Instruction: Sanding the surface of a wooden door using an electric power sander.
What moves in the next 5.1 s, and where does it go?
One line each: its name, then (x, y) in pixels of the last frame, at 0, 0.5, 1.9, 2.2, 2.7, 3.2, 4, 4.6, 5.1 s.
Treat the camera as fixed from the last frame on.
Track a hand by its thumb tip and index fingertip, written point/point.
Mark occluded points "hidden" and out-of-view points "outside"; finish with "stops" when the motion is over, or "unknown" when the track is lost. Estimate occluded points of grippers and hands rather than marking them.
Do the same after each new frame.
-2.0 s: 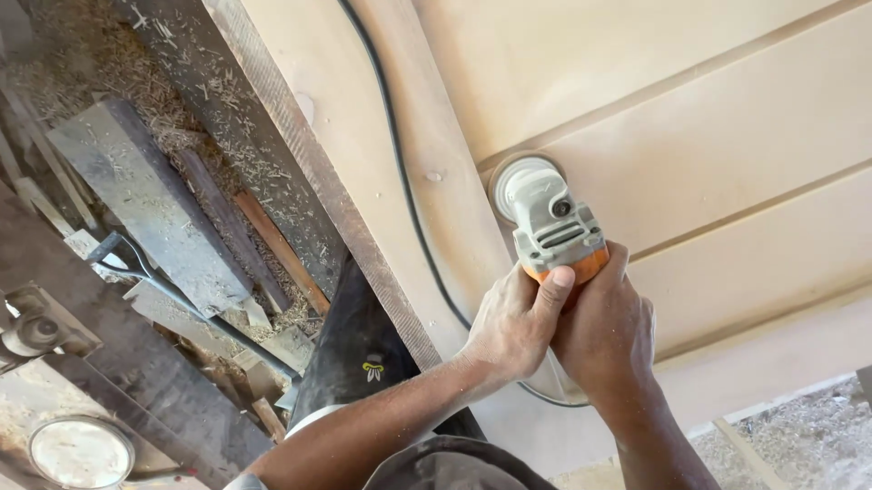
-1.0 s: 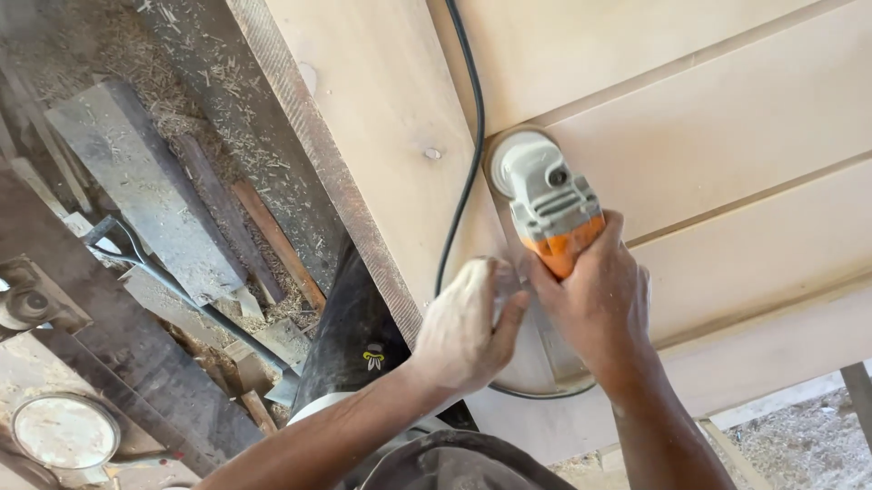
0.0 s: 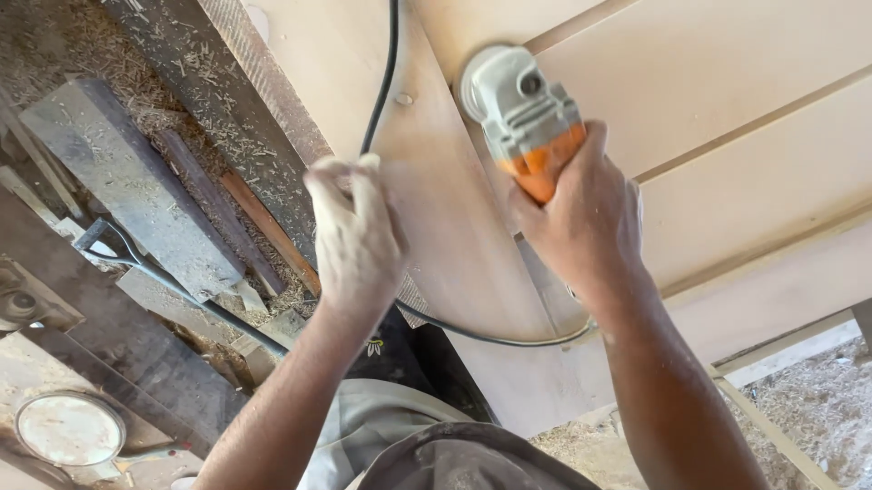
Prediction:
orange and grey electric sander: (537, 139) (581, 281) (612, 254) (575, 221) (575, 182) (618, 200) (576, 210) (590, 170) (562, 166)
black power cord: (367, 152) (450, 189) (438, 199) (373, 193) (343, 131) (376, 162) (395, 170) stops
left hand: (370, 185)/(364, 165) (458, 202)/(468, 221) (424, 203)/(445, 241) (359, 205)/(401, 228) (334, 155)/(382, 182) (367, 175)/(403, 202) (397, 175)/(411, 194) stops
right hand: (518, 192)/(576, 151) (558, 313)/(610, 281) (579, 293)/(636, 260) (554, 264)/(610, 225) (553, 218)/(613, 173) (572, 240)/(634, 202) (557, 251)/(616, 205) (554, 214)/(618, 178) (534, 210)/(596, 173)

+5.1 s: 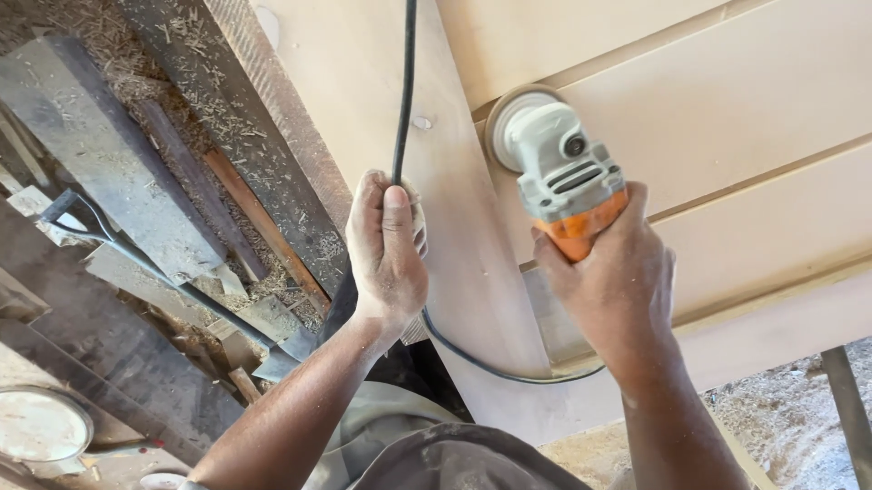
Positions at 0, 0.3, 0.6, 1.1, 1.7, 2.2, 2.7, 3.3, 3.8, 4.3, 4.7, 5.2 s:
orange and grey electric sander: (572, 191) (648, 177) (667, 192) (604, 276) (642, 260) (589, 313) (597, 357) (588, 312) (600, 370) (638, 365) (637, 364) (635, 352)
black power cord: (396, 181) (392, 183) (394, 185) (379, 190) (406, 189) (465, 268) (465, 268) (465, 268) (501, 391) (577, 427) (579, 423) (581, 421)
left hand: (397, 188)/(411, 210) (394, 188)/(405, 209) (395, 190)/(409, 213) (385, 192)/(402, 213) (421, 197)/(424, 220) (574, 391)/(553, 363) (605, 397)/(589, 380) (546, 421)/(513, 384) (537, 436)/(521, 427) (615, 474)/(624, 422) (612, 470)/(629, 422) (611, 463)/(619, 415)
right hand: (538, 233)/(607, 201) (601, 220)/(671, 187) (615, 228)/(688, 194) (575, 307)/(635, 280) (612, 289)/(672, 264) (559, 351)/(617, 324) (573, 385)/(625, 360) (562, 346)/(620, 324) (575, 399)/(629, 375) (600, 389)/(652, 372) (608, 392)/(660, 369) (617, 381)/(658, 363)

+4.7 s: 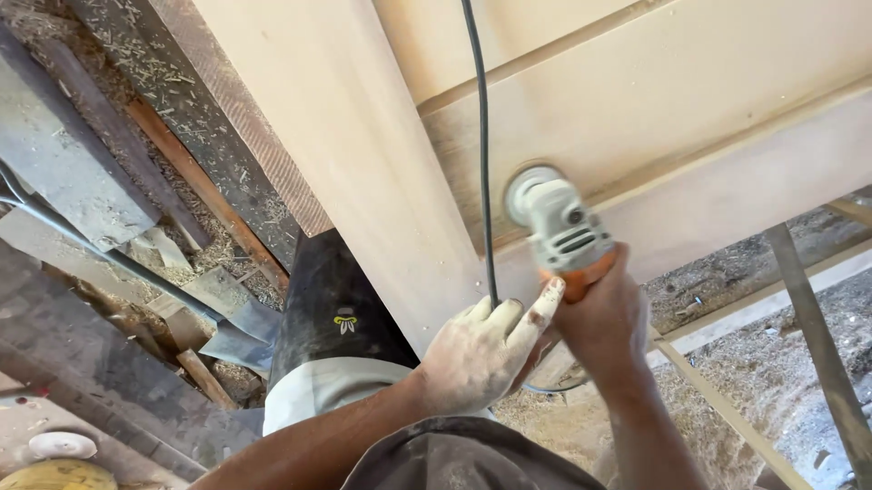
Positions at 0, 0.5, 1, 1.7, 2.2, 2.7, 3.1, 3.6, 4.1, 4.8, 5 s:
orange and grey electric sander: (572, 246) (569, 234) (536, 270) (518, 203) (579, 240) (555, 169) (545, 237) (642, 194) (714, 125) (732, 159) (752, 251)
black power cord: (490, 279) (489, 273) (451, 282) (433, 238) (500, 261) (479, 211) (429, 232) (432, 231) (359, 131) (334, 90) (326, 150)
left hand: (540, 347)/(552, 284) (536, 336)/(540, 274) (487, 355)/(503, 293) (480, 285)/(481, 219) (524, 328)/(544, 258) (509, 265)/(523, 198) (479, 278)/(454, 242) (466, 278)/(479, 254) (375, 118)/(359, 83) (343, 112)/(345, 102) (346, 215)/(350, 176)
right hand: (542, 280)/(598, 251) (551, 267)/(596, 243) (503, 298)/(561, 274) (479, 239)/(549, 209) (525, 266)/(587, 250) (520, 209)/(589, 179) (520, 273)/(576, 243) (592, 230)/(649, 207) (649, 169)/(718, 137) (686, 178)/(714, 171) (736, 254)/(746, 231)

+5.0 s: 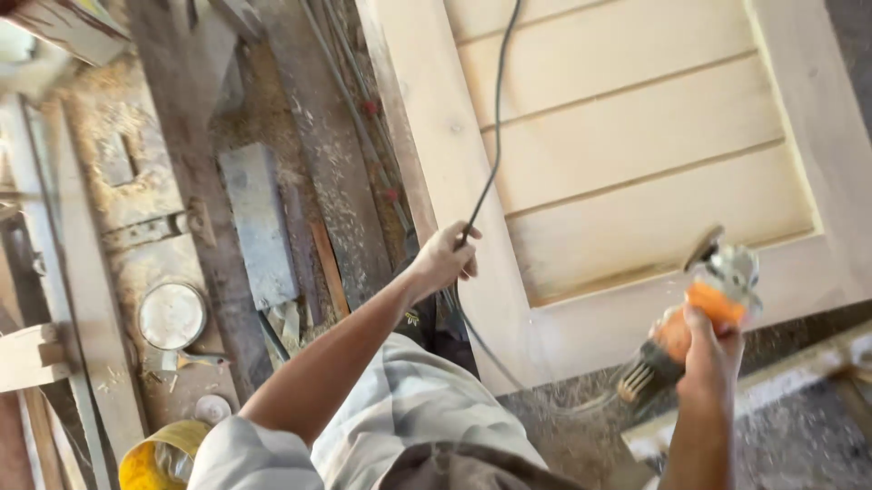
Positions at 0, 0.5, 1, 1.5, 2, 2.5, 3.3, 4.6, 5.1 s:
orange and grey electric sander: (702, 310) (621, 335) (561, 316) (565, 423) (560, 458) (557, 450) (673, 418) hidden (618, 263)
black power cord: (467, 229) (540, 225) outside (776, 230) stops
left hand: (473, 253)/(476, 240) (510, 376)/(518, 315) (351, 104)/(357, 79) (514, 284)/(523, 284) (526, 320)/(537, 312) (551, 312)/(544, 307) (509, 323)/(512, 322) (598, 338)/(551, 318) (588, 386)/(549, 367)
right hand: (690, 309)/(698, 301) (628, 335)/(622, 308) (587, 312)/(585, 297) (587, 427)/(586, 404) (577, 470)/(579, 445) (590, 458)/(580, 435) (694, 410)/(671, 389) unknown

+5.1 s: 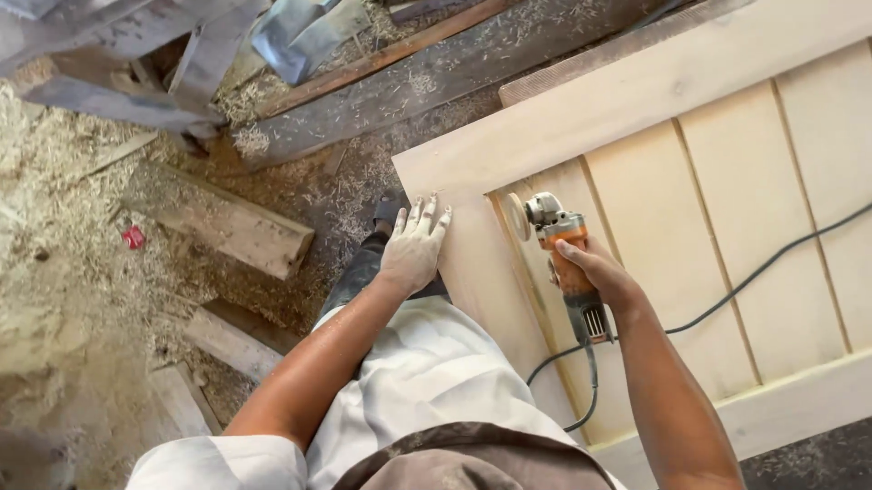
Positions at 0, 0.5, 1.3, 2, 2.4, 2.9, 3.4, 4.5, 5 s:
orange and grey electric sander: (565, 252) (552, 244) (573, 283) outside outside outside outside (608, 346) (496, 287)
left hand: (431, 248)/(445, 207) (436, 253)/(446, 207) (462, 252)/(480, 212) (468, 218)/(492, 201) (479, 261)/(521, 258) (556, 411)/(573, 416) (573, 412)/(577, 411) (483, 162)/(516, 171) (574, 171)/(586, 187)
right hand: (557, 243)/(547, 242) (541, 231)/(534, 234) (567, 274)/(556, 271) outside outside outside outside (640, 361)/(636, 341) (533, 305)/(531, 296)

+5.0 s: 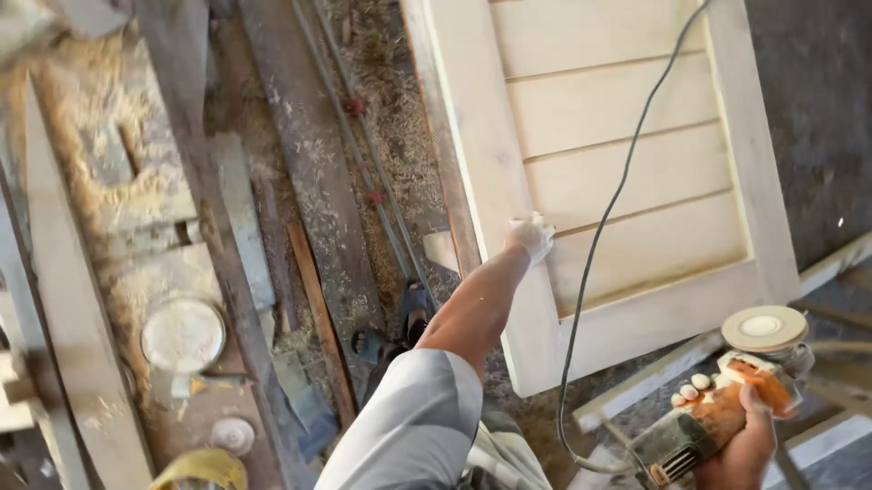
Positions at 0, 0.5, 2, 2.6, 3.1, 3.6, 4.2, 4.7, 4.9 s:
orange and grey electric sander: (722, 406) (677, 366) (582, 276) (584, 277) (644, 314) (621, 328) (587, 281) (577, 281) (576, 280)
left hand: (537, 254)/(547, 243) (508, 257)/(528, 239) (491, 277)/(501, 239) (495, 275)/(502, 240) (530, 249)/(538, 244) (532, 242)/(534, 245) (492, 231)/(507, 196) stops
right hand: (750, 390)/(724, 375) (669, 359)/(660, 338) (576, 268)/(561, 265) (578, 268)/(563, 264) (643, 304)/(624, 294) (621, 314)/(607, 306) (580, 272)/(567, 267) (572, 270)/(560, 268) (571, 269)/(559, 267)

